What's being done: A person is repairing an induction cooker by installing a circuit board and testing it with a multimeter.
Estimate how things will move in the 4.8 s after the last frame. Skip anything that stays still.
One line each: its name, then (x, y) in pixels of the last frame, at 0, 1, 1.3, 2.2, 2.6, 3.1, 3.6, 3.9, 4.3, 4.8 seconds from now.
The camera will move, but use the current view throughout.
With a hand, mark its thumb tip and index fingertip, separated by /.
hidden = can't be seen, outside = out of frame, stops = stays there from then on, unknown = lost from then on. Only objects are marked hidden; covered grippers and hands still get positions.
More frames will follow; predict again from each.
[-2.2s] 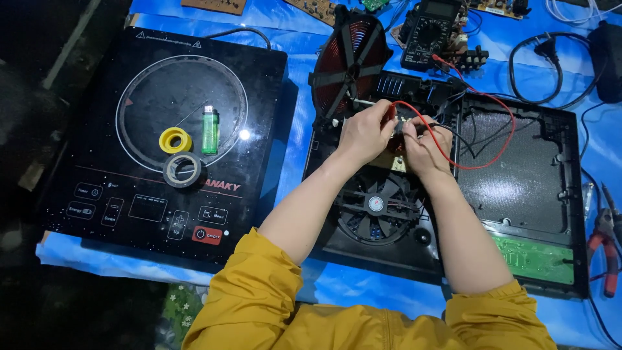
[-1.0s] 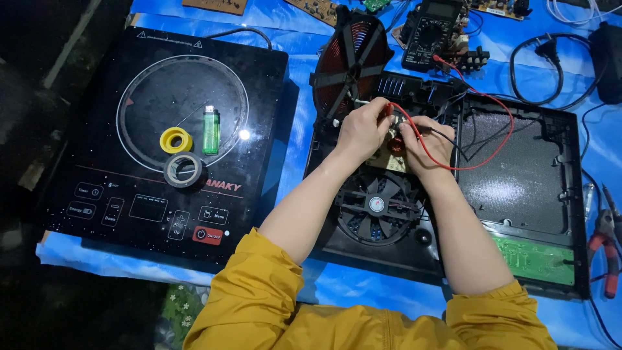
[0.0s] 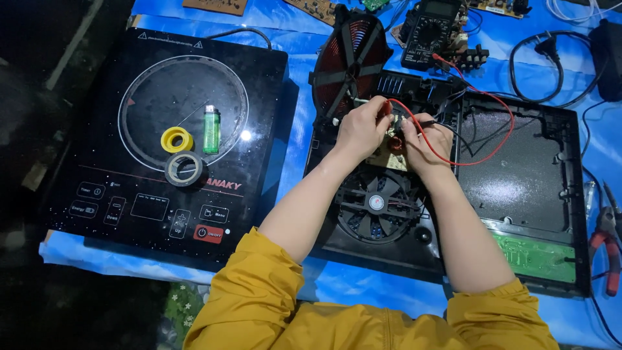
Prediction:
black multimeter probe: (423, 123) (422, 111) (421, 116) (422, 115) (420, 117) (411, 119) (409, 120) (416, 117) stops
right hand: (406, 121)/(408, 123) (407, 111)/(409, 115) (411, 114)/(411, 120) (409, 115)/(409, 119) (406, 113)/(404, 115) (395, 115)/(396, 115) (395, 117)/(395, 118) (403, 114)/(401, 116) (399, 116)/(400, 118) (397, 115)/(399, 117)

